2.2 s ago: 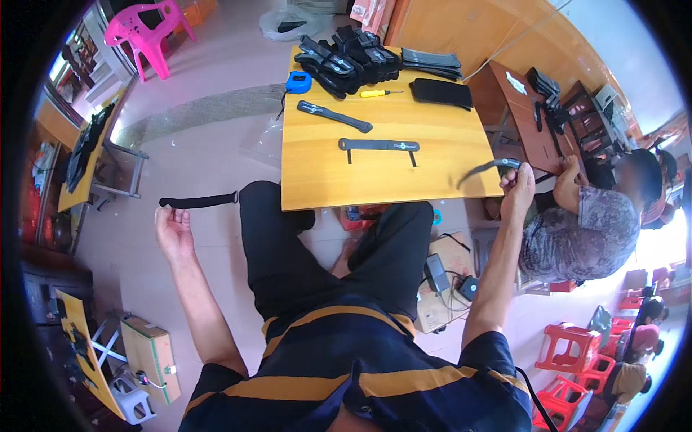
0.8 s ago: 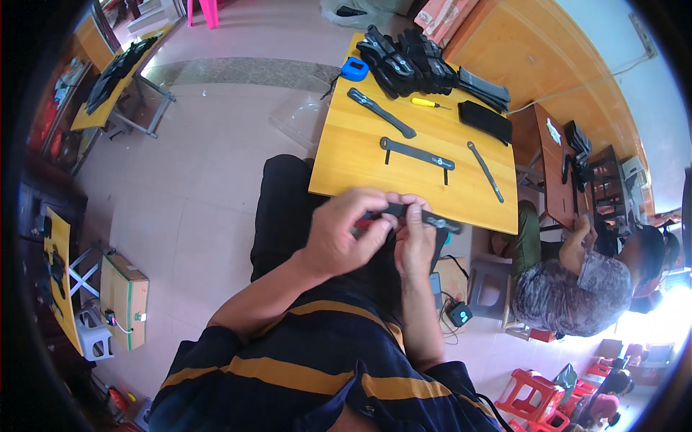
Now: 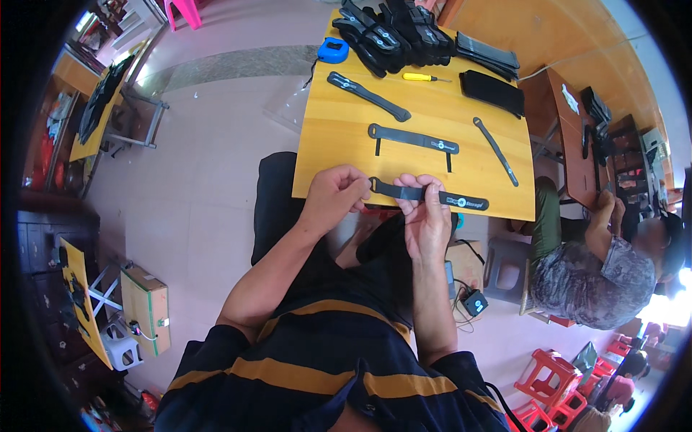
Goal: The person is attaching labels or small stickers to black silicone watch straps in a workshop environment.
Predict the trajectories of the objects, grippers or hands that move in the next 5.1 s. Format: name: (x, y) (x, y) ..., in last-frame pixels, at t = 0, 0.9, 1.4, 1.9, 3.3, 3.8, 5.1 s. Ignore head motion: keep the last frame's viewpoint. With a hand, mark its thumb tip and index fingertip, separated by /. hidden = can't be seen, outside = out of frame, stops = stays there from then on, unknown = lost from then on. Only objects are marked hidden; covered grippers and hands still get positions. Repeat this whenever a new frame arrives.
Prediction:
black strap with white logo: (428, 197) (417, 154) (418, 154) (417, 154) (410, 153) stops
left hand: (366, 181)/(365, 184) (366, 141)/(360, 148) (369, 142)/(362, 148) (369, 143)/(362, 149) (366, 143)/(358, 148) stops
right hand: (439, 184)/(421, 176) (454, 155)/(451, 164) (453, 155)/(452, 163) (453, 155)/(454, 164) (449, 154)/(455, 168) (449, 154)/(455, 166) (426, 170)/(465, 151)

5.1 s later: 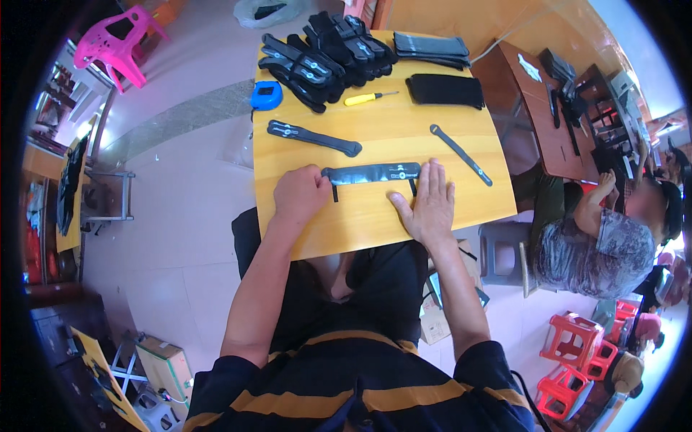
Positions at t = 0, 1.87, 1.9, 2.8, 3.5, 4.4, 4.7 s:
black strap with white logo: (463, 154) (418, 154) (410, 163) (375, 189) (373, 183) stops
left hand: (325, 181)/(316, 187) (327, 180)/(322, 177) (336, 181)/(331, 174) (319, 193)/(317, 201) (322, 189)/(318, 195) stops
right hand: (392, 195)/(428, 163) (429, 161)/(435, 159) (424, 169)/(429, 167) (416, 185)/(418, 190) (420, 171)/(419, 184) stops

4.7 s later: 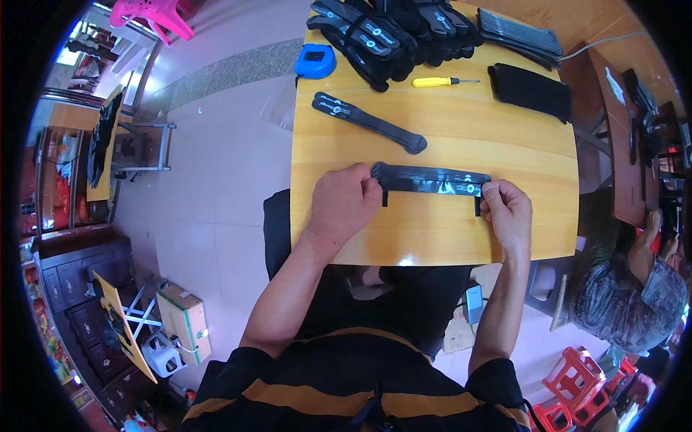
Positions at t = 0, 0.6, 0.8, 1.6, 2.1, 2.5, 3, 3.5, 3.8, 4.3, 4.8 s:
black strap with white logo: (370, 122) (370, 122) (370, 122) (370, 122) (370, 122) (370, 122) (370, 122) (370, 122) (358, 113) (352, 114) (359, 305)
left hand: (372, 183)/(367, 188) (371, 183)/(366, 187) (370, 182)/(364, 187) (371, 183)/(359, 194) (372, 189)/(363, 180) (396, 234)/(392, 176) (398, 223)/(395, 172) (406, 216)/(402, 169) (349, 199)/(347, 176) (299, 198)/(297, 180) (359, 263)/(360, 266)
right hand: (487, 182)/(481, 195) (483, 185)/(482, 193) (483, 185)/(483, 193) (483, 185)/(500, 194) (395, 226)/(414, 177) (408, 224)/(425, 177) (447, 213)/(480, 175) (463, 178)/(499, 159) (382, 121)/(393, 100) (356, 122)/(370, 110) (372, 285)/(375, 274)

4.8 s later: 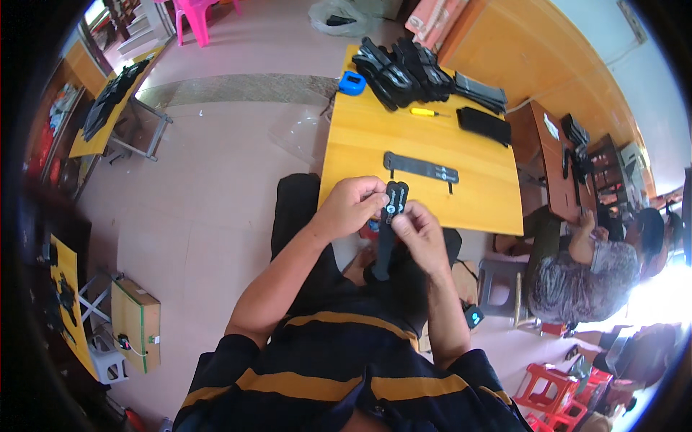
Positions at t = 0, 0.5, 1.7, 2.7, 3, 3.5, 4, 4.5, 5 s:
black strap with white logo: (399, 205) (425, 231) hidden hidden hidden hidden (391, 250) (522, 222) (495, 198)
black strap with white logo: (387, 227) (408, 238) (401, 240) (400, 242) (400, 242) (399, 242) (368, 230) (221, 181) (333, 218)
black strap with white logo: hidden hidden hidden hidden hidden hidden hidden (221, 181) (332, 217)
left hand: (385, 199)/(384, 205) (405, 220)/(398, 214) (393, 242)/(391, 240) (390, 238)/(394, 239) (398, 247)/(393, 248) (392, 236)/(388, 237) (358, 212)/(357, 218) (174, 175)/(177, 180) (317, 195)/(316, 204)
right hand: (393, 218)/(392, 214) (422, 225)/(417, 229) (404, 246)/(407, 246) (403, 249)/(404, 248) (405, 249)/(406, 248) (404, 246)/(404, 245) (410, 234)/(408, 244) (549, 248)/(538, 254) (512, 227)/(510, 229)

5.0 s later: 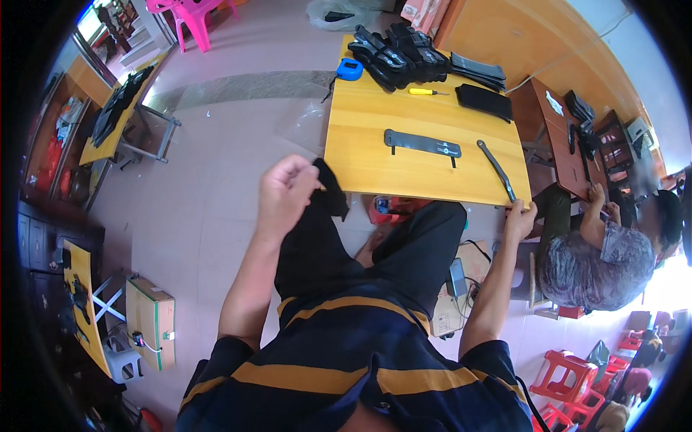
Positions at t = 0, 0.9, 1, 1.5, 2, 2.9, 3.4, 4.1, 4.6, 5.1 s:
black strap with white logo: (330, 189) (389, 207) (389, 211) (386, 210) (370, 187) (347, 191) (318, 161) (318, 100) (353, 99) (383, 106)
black strap with white logo: (330, 189) (390, 208) (389, 213) (386, 210) (370, 190) (388, 211) (411, 214) (438, 252) (423, 252) (426, 236)
left hand: (314, 168)/(314, 177) (385, 219)/(387, 214) (383, 223)/(383, 219) (372, 239)/(371, 239) (373, 230)/(364, 231) (319, 171)/(317, 171) (267, 138)/(265, 136) (295, 102)/(287, 103) (389, 109)/(383, 114) (397, 134)/(394, 136)
right hand: (519, 201)/(517, 204) (401, 208)/(395, 221) (395, 214)/(392, 226) (381, 236)/(387, 241) (375, 229)/(383, 233) (420, 232)/(432, 247) (461, 243)/(473, 253) (477, 266)/(479, 278) (451, 261)/(457, 273) (451, 242)/(455, 256)

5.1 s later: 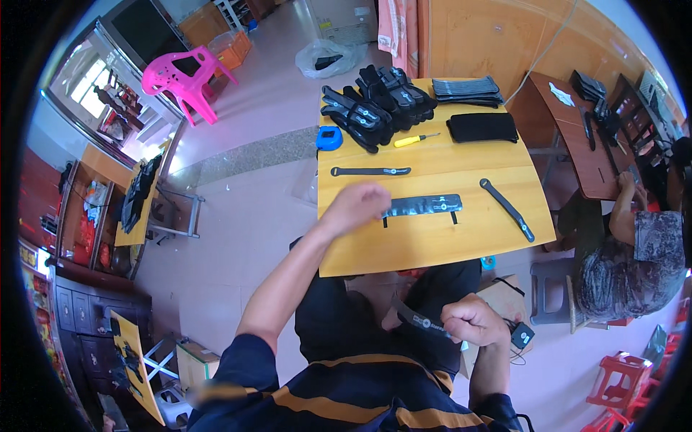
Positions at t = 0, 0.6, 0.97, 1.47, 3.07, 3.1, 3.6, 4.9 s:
black strap with white logo: (419, 320) (413, 300) (408, 280) (414, 244) (422, 219) stops
left hand: (388, 204)/(388, 203) (375, 303)/(384, 302) (359, 274)/(360, 275) (364, 242)/(368, 241) (376, 224)/(375, 222) stops
right hand: (445, 325)/(454, 333) (450, 301)/(455, 316) (463, 272)/(465, 286) (467, 234)/(464, 243) (470, 208)/(469, 208) stops

